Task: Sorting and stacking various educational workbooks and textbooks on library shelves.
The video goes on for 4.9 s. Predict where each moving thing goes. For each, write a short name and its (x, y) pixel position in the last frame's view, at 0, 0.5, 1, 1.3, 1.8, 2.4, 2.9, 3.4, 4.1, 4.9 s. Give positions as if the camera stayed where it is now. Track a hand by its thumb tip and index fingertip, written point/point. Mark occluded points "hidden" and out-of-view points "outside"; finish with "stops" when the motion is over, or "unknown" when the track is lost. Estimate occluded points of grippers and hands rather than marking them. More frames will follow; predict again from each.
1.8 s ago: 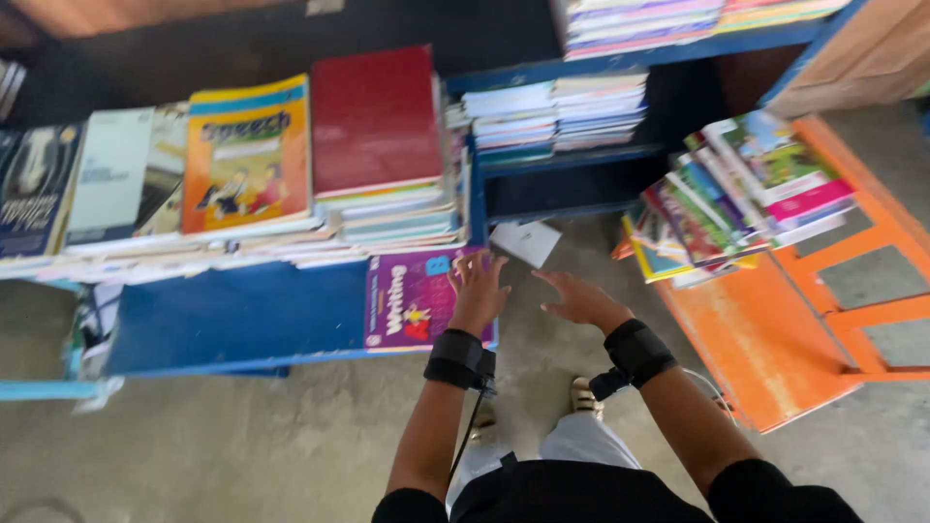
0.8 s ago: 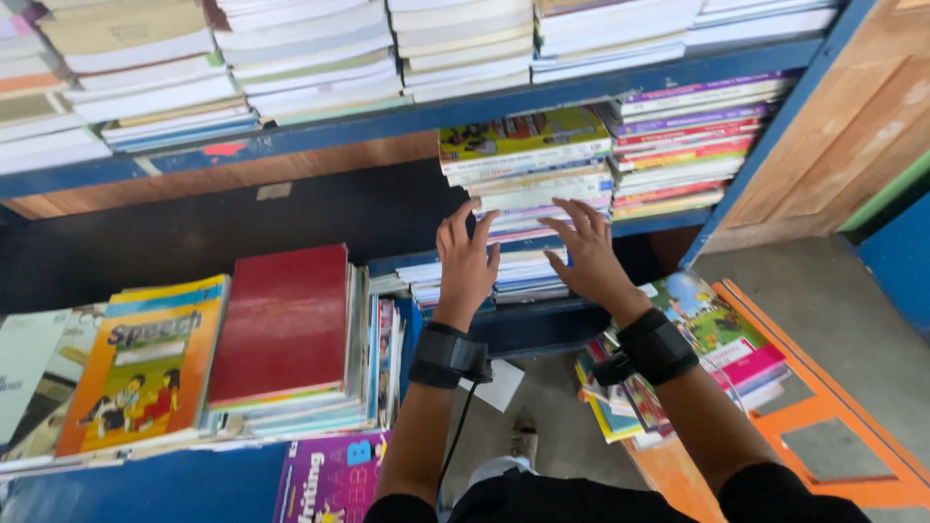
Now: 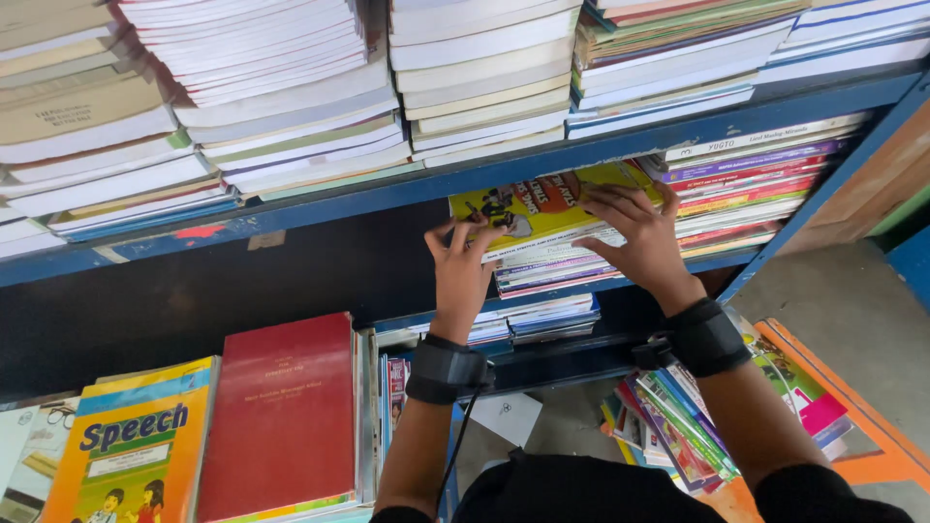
yellow Sing, Sketch, Stretch workbook: (555, 200) (547, 224) (543, 357) (523, 459) outside outside outside outside outside outside
left hand: (497, 266)/(502, 231) (499, 310)/(505, 278) (497, 439)/(505, 427) outside/(477, 516) outside outside outside outside (576, 482)/(566, 425) (482, 223)/(455, 194)
right hand: (586, 235)/(587, 203) (658, 203)/(656, 201) (614, 334)/(606, 326) (590, 447)/(595, 434) outside outside outside outside (602, 479)/(588, 434) (562, 235)/(560, 193)

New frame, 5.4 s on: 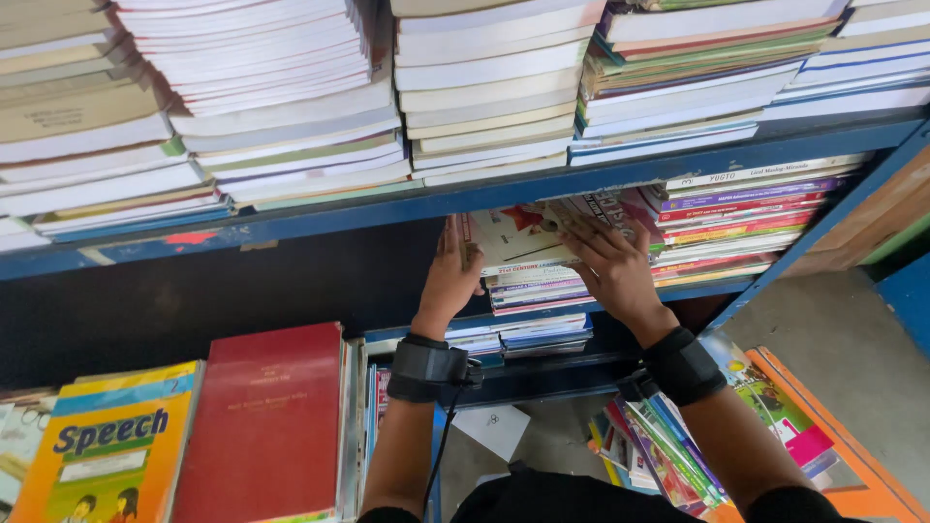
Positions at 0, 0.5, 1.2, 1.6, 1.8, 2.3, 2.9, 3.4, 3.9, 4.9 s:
pink 21st Century textbook with red star: (552, 228) (570, 278) (529, 475) outside outside outside outside outside outside outside
left hand: (480, 252)/(450, 208) (500, 327)/(474, 277) outside/(451, 482) outside outside outside outside outside outside/(457, 505) (512, 309)/(505, 272)
right hand: (570, 263)/(561, 235) (606, 344)/(589, 322) outside outside outside outside outside outside outside (564, 302)/(558, 263)

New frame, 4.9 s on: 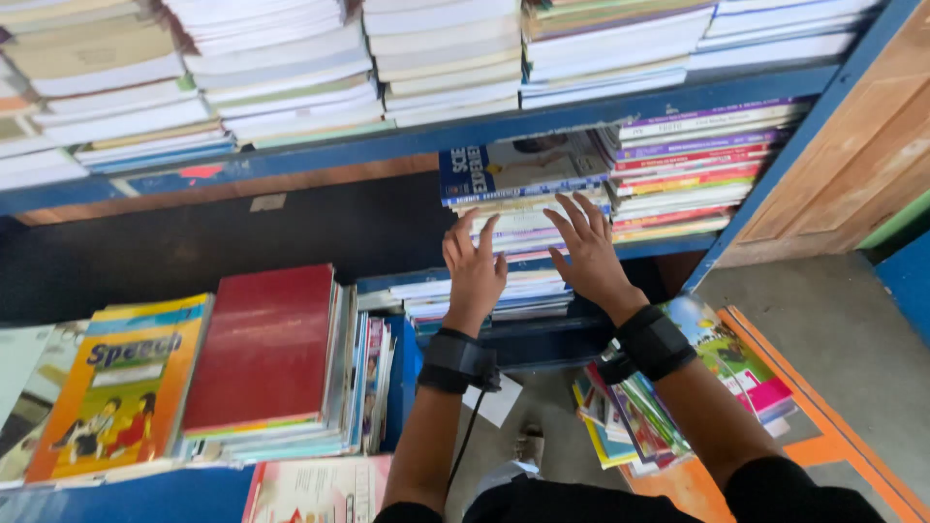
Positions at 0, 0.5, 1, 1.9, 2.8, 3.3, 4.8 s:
Science Experiences K1 workbook: (526, 164) (532, 187) (530, 181) (506, 403) (344, 495) (344, 481) (341, 488)
left hand: (502, 256)/(495, 219) (495, 214)/(491, 176) (480, 231)/(492, 196) (450, 481)/(467, 445) outside outside/(298, 521) outside/(254, 517)
right hand: (552, 249)/(546, 210) (534, 201)/(534, 171) (546, 211)/(553, 184) (564, 404)/(566, 404) outside/(406, 492) outside/(379, 501) outside/(366, 505)

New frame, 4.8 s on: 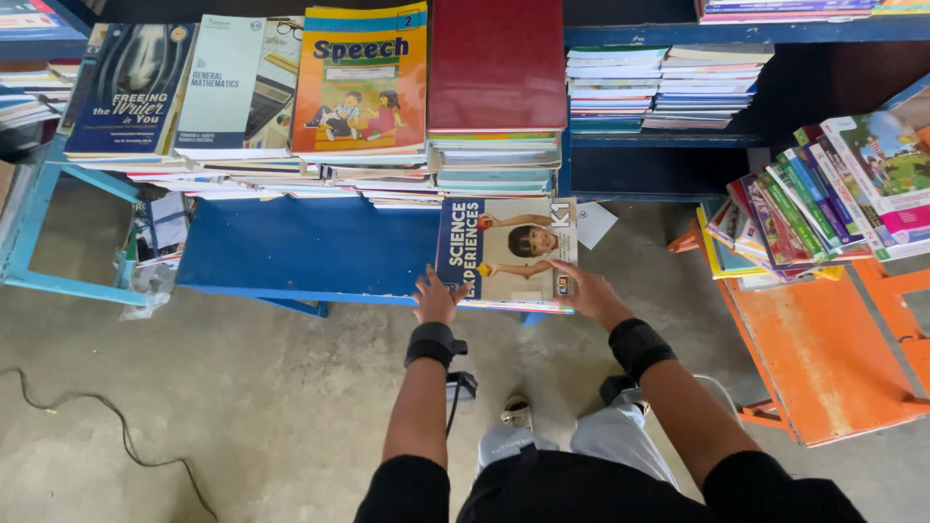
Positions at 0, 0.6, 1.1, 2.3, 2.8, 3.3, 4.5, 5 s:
dark Science and Technology textbook: hidden outside outside outside outside (824, 81) (524, 249) (514, 244)
left hand: (474, 287)/(425, 265) (664, 246)/(667, 193) (822, 167)/(847, 105) outside outside (760, 102)/(755, 63) (492, 285)/(476, 258) (497, 288)/(469, 252)
right hand: (549, 304)/(549, 258) (705, 240)/(717, 195) (863, 174)/(881, 127) outside outside (855, 130)/(856, 97) (546, 304)/(532, 277) (525, 300)/(515, 269)

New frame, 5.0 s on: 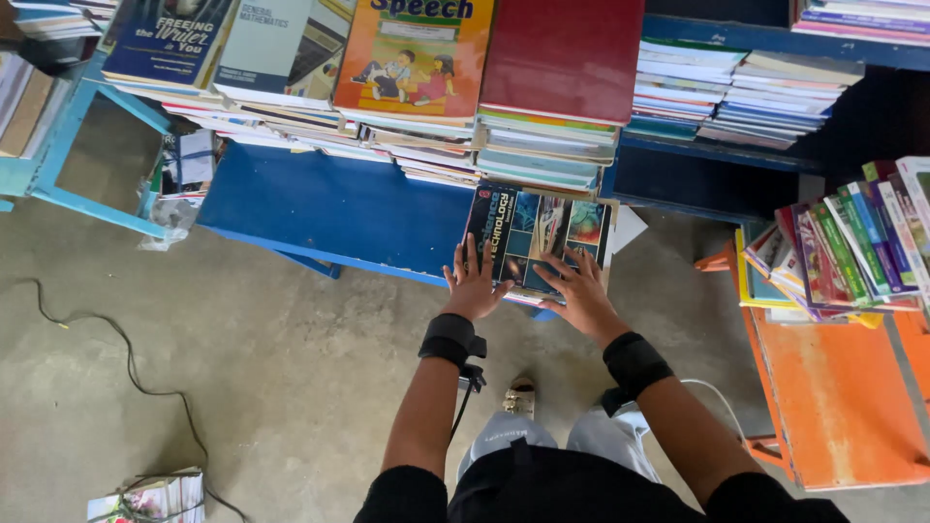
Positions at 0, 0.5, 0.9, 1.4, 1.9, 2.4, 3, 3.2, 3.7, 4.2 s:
gray GAWI 3 book: outside outside outside outside outside outside outside outside outside (781, 182)
left hand: (512, 283)/(487, 241) (520, 283)/(490, 240) (611, 280)/(611, 231) (822, 241)/(847, 187) (906, 126)/outside outside outside outside (880, 72)/outside (703, 206)/(744, 184)
right hand: (540, 301)/(535, 268) (546, 299)/(541, 269) (645, 273)/(637, 244) (874, 229)/(888, 188) outside outside outside outside outside (855, 226)/(842, 190)

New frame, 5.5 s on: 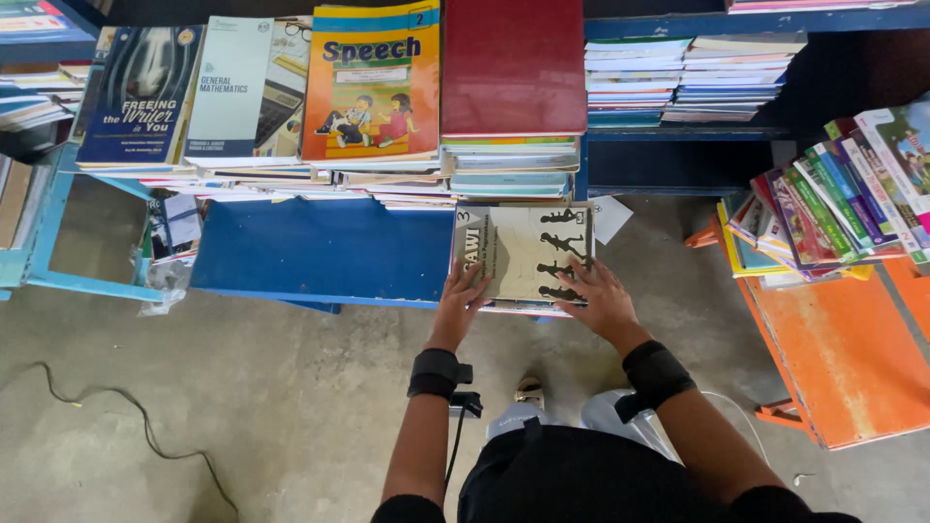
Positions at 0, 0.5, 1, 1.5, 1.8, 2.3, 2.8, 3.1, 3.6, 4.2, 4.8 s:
gray GAWI 3 book: (522, 254) (498, 247) (498, 247) (498, 247) (498, 247) (498, 247) (498, 247) (498, 247) (498, 247) (498, 247) hidden
black and white GAWI book: outside outside outside outside outside outside outside outside (754, 150) (550, 235) (520, 245)
left hand: (488, 300)/(491, 275) (531, 274)/(530, 257) (777, 200)/(796, 178) (843, 81)/(872, 49) outside outside outside outside (680, 187)/(711, 167) (500, 275)/(515, 262) (484, 289)/(488, 271)
right hand: (557, 305)/(558, 273) (607, 300)/(600, 271) (827, 224)/(831, 180) (918, 105)/outside outside outside outside outside (831, 186)/(827, 142) (615, 276)/(599, 246) (563, 295)/(566, 265)

